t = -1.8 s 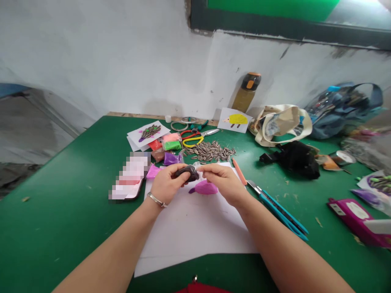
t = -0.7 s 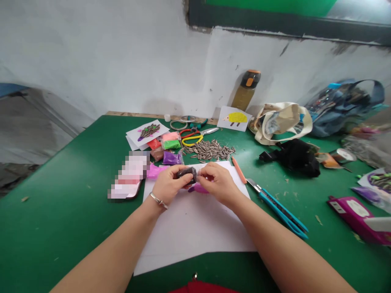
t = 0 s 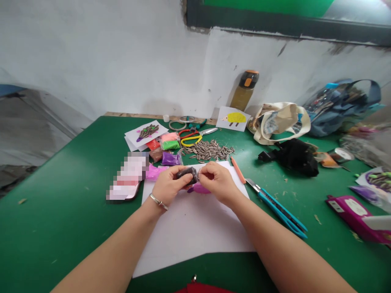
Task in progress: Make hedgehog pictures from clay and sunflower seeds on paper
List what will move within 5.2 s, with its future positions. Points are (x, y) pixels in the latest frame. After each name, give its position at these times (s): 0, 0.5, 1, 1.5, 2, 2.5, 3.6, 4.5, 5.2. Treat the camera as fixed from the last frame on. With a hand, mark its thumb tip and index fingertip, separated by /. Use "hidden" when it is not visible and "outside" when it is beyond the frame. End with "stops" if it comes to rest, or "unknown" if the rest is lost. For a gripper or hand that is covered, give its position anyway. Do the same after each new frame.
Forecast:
bag of black clay: (187, 173) (188, 173) (187, 173) (181, 168) stops
left hand: (196, 175)/(194, 172) (194, 173)/(192, 169) (192, 171)/(189, 167) (185, 169)/(183, 162) (183, 171)/(182, 162) (182, 171)/(184, 164) (187, 174)/(191, 175) (184, 172)/(187, 174) (187, 182)/(193, 182)
right hand: (202, 176)/(202, 181) (202, 172)/(201, 174) (205, 167)/(206, 170) (208, 162)/(208, 166) (204, 168)/(202, 164) (204, 166)/(207, 173) (202, 168)/(201, 165) (201, 171)/(203, 177) (203, 176)/(198, 172)

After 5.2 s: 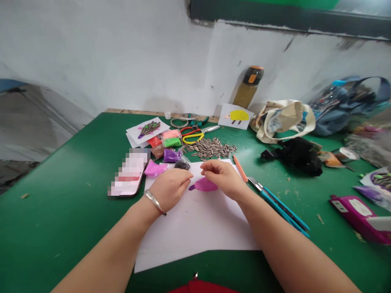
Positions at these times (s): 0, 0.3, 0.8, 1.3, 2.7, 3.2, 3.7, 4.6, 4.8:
left hand: (189, 179)/(195, 179) (190, 189)/(195, 192) (191, 190)/(193, 192) (190, 193)/(196, 188) (187, 190)/(185, 192) (187, 192)/(184, 194) (185, 193)/(182, 197) stops
right hand: (205, 173)/(200, 170) (204, 173)/(202, 173) (204, 175)/(201, 175) (204, 174)/(201, 174) (196, 181)/(191, 185) (191, 185)/(188, 187) (194, 189)/(191, 191) (197, 188)/(189, 190) (198, 183)/(190, 184)

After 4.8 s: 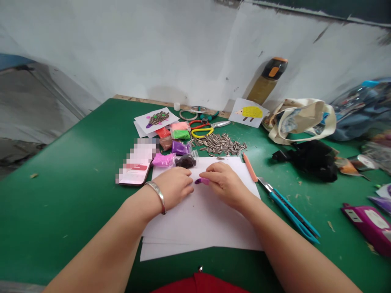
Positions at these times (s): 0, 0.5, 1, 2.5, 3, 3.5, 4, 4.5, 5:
left hand: (193, 187)/(187, 192) (194, 186)/(187, 191) (194, 187)/(187, 192) (194, 189)/(195, 186) (194, 189)/(194, 187) (195, 188)/(194, 187) (194, 187)/(194, 184) (195, 175)/(196, 176) (187, 158)/(190, 152)
right hand: (207, 178)/(197, 178) (208, 180)/(196, 182) (206, 183)/(195, 184) (207, 181)/(197, 183) (208, 181)/(197, 183) (207, 181)/(197, 183) (226, 159)/(218, 158) (225, 158)/(220, 160) (227, 157)/(221, 155)

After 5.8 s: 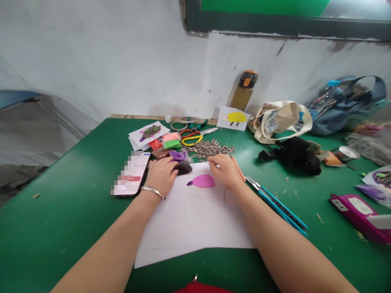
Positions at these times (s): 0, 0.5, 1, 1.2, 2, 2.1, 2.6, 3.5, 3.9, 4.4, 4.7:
bag of black clay: (183, 168) (189, 170) (201, 159) (200, 159) (192, 168) (192, 167) (199, 162) (198, 158) hidden hidden hidden
bag of brown clay: (161, 154) (161, 154) (161, 154) (161, 154) (161, 154) (161, 154) (161, 154) (164, 144) (195, 162) (199, 164) (198, 165)
left hand: (176, 169)/(178, 164) (181, 167)/(185, 165) (175, 167)/(171, 157) (176, 167)/(173, 158) (192, 176)/(192, 161) (191, 176)/(191, 162) (180, 167)/(178, 154) (165, 151)/(162, 139) (192, 170)/(194, 155) (192, 171)/(198, 159) (193, 171)/(199, 159)
right hand: (213, 162)/(206, 164) (200, 168)/(199, 175) (212, 158)/(211, 165) (212, 158)/(211, 164) (205, 159)/(206, 171) (204, 161)/(206, 171) (210, 161)/(210, 168) (211, 159)/(206, 156) (208, 160)/(204, 155) (208, 164)/(207, 166) (205, 166)/(203, 169)

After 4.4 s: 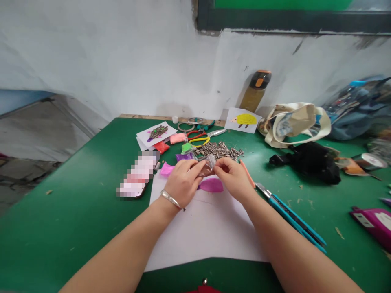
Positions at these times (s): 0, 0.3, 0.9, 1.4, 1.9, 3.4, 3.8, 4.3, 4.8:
right hand: (216, 168)/(215, 170) (213, 170)/(212, 173) (214, 174)/(210, 177) (213, 173)/(207, 173) (213, 177)/(206, 173) (210, 178)/(207, 173) (210, 178)/(210, 177) (213, 181)/(214, 179) (212, 180)/(218, 180)

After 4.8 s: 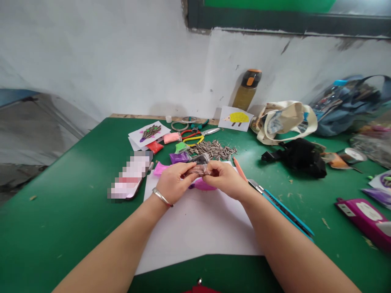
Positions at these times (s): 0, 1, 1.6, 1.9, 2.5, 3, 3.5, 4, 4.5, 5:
bag of brown clay: (199, 170) (192, 173) (196, 174) (189, 174) (189, 176) (189, 177) (188, 175) (187, 174) (187, 170) (186, 167)
left hand: (197, 173)/(198, 165) (200, 175)/(198, 164) (196, 171)/(199, 171) (196, 168)/(195, 172) (199, 169)/(195, 176) (198, 167)/(194, 177) (200, 166)/(194, 186) (190, 162)/(191, 173) (191, 172)/(194, 170) (186, 171)/(189, 165)
right hand: (206, 178)/(211, 179) (205, 174)/(199, 169) (206, 177)/(196, 172) (207, 173)/(199, 170) (206, 173)/(199, 171) (204, 167)/(206, 179) (193, 181)/(193, 177) (207, 169)/(209, 166) (207, 165)/(209, 169) (205, 166)/(206, 173)

